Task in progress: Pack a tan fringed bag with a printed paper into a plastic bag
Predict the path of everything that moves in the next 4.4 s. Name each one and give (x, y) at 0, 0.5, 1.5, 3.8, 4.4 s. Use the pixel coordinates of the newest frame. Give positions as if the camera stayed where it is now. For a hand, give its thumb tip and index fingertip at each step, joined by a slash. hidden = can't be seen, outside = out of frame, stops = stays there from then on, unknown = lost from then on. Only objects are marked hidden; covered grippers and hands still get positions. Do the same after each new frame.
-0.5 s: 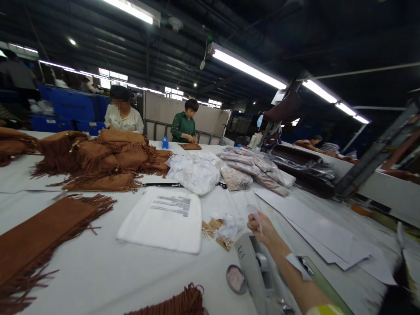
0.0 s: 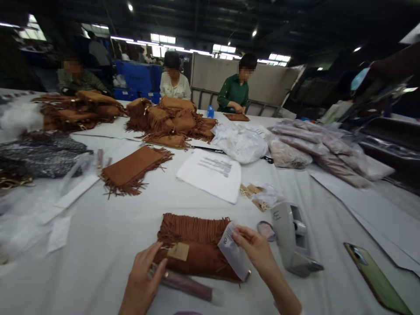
tan fringed bag: (199, 249) (198, 246) (203, 231) stops
small clear printed pouch: (234, 250) (230, 257) (176, 246) hidden hidden
left hand: (164, 260)/(162, 242) (181, 256)/(184, 248) (158, 246)/(162, 239) (176, 233)/(175, 213) (187, 170)/(188, 171)
right hand: (234, 233)/(232, 228) (230, 246)/(236, 259) (181, 234)/(180, 233) (248, 208)/(245, 210) (213, 184)/(212, 186)

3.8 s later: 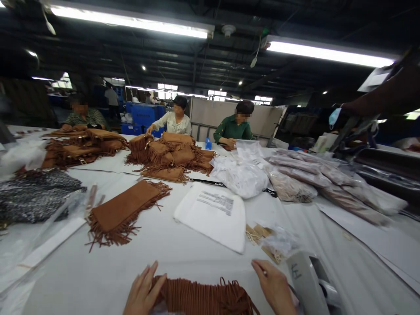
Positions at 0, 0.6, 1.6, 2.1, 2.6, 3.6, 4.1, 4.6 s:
large clear plastic bag with printed text: (212, 213) (213, 209) (214, 208) (215, 207) (210, 209) (198, 261) outside outside
left hand: (165, 308)/(165, 275) (183, 208)/(184, 209) (189, 200)/(193, 203) (190, 188)/(187, 189) (185, 211)/(172, 214) (147, 298)/(137, 301) outside outside
right hand: (255, 263)/(251, 263) (211, 225)/(211, 228) (222, 223)/(221, 217) (247, 215)/(250, 216) (244, 222)/(252, 230) (235, 313)/outside outside outside

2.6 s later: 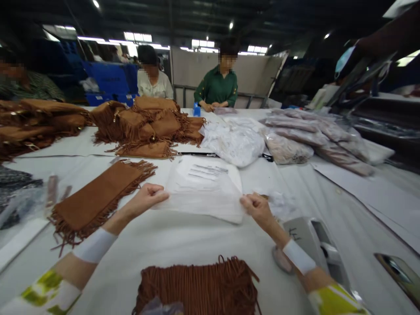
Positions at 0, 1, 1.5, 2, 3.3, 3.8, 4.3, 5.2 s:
tan fringed bag: (197, 293) (197, 293) (197, 293) (197, 293) outside (189, 256) outside (174, 296)
large clear plastic bag with printed text: (203, 191) (194, 251) (185, 313) outside outside (191, 256) outside outside
small clear printed pouch: (161, 308) (161, 308) (161, 308) (161, 308) outside (167, 254) outside (144, 308)
left hand: (170, 199)/(154, 204) (136, 300)/(124, 308) outside outside outside (136, 297)/(132, 312) outside outside
right hand: (245, 200)/(254, 207) (239, 297)/(250, 303) outside outside unknown

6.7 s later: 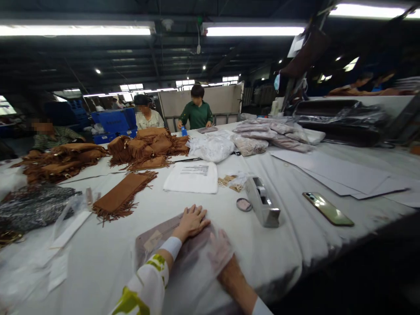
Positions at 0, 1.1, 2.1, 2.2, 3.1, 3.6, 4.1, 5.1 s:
large clear plastic bag with printed text: (180, 267) (178, 264) (181, 274) (181, 279) (179, 260) (178, 260) (178, 262) (178, 265)
small clear printed pouch: hidden (150, 251) (155, 266) (155, 266) hidden hidden hidden hidden
left hand: (209, 221)/(207, 211) (211, 230)/(211, 217) outside/(145, 303) outside/(144, 314) (127, 278)/(132, 279) (127, 274)/(131, 274) (118, 275)/(123, 291) (182, 287)/(186, 271)
right hand: (209, 251)/(208, 234) (240, 301)/(231, 287) (232, 278)/(218, 278) (234, 281)/(221, 279) (219, 246)/(225, 259) (218, 247)/(226, 258) (216, 249)/(221, 257) (218, 250)/(223, 260)

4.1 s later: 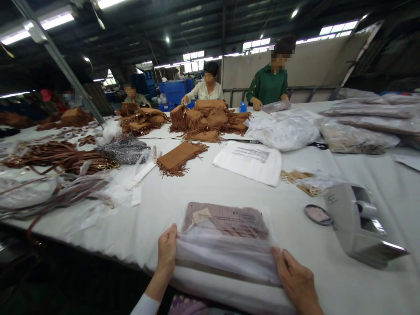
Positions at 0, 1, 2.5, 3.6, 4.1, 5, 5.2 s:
piece of clear tape: hidden hidden hidden (407, 288) (269, 248) (243, 229) (237, 229)
left hand: (174, 224)/(176, 238) (228, 267)/(236, 256) (256, 291)/(269, 265) (260, 291)/(269, 267) (257, 291)/(266, 263) (261, 294)/(267, 262) (243, 272)/(249, 258)
right hand: (273, 253)/(276, 262) (276, 254)/(278, 267) (290, 257)/(285, 251) (410, 285)/(400, 298) (274, 257)/(273, 263) (247, 222)/(246, 233) (238, 228)/(238, 234)

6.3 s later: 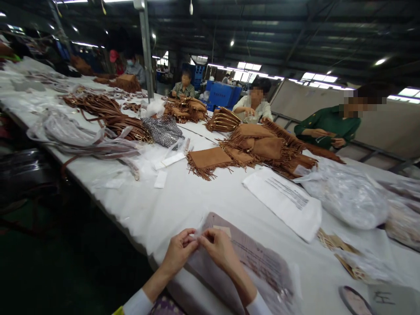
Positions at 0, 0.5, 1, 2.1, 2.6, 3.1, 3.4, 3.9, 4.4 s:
large clear plastic bag with printed text: (244, 271) (243, 270) (241, 273) hidden hidden hidden (240, 276) (241, 281) (239, 271)
piece of clear tape: hidden hidden hidden outside outside outside (289, 291) (217, 243) (216, 236)
left hand: (199, 240)/(198, 233) (203, 235)/(201, 239) (197, 229)/(198, 237) unknown
right hand: (201, 237)/(201, 244) (220, 230)/(218, 220) (218, 276)/(214, 254) outside outside outside (297, 297)/(292, 302) (222, 252)/(221, 254) (221, 247)/(221, 226)

